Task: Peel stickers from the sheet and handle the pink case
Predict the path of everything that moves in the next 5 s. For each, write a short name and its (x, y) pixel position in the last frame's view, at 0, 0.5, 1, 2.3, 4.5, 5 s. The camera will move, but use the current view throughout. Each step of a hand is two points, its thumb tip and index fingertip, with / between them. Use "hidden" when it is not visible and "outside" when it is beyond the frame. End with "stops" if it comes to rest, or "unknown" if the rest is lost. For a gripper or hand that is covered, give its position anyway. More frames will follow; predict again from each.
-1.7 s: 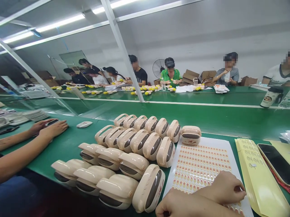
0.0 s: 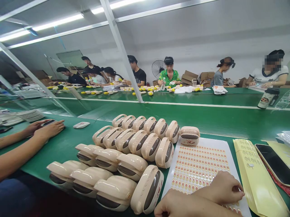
right hand: outside outside outside outside outside outside/(171, 216)

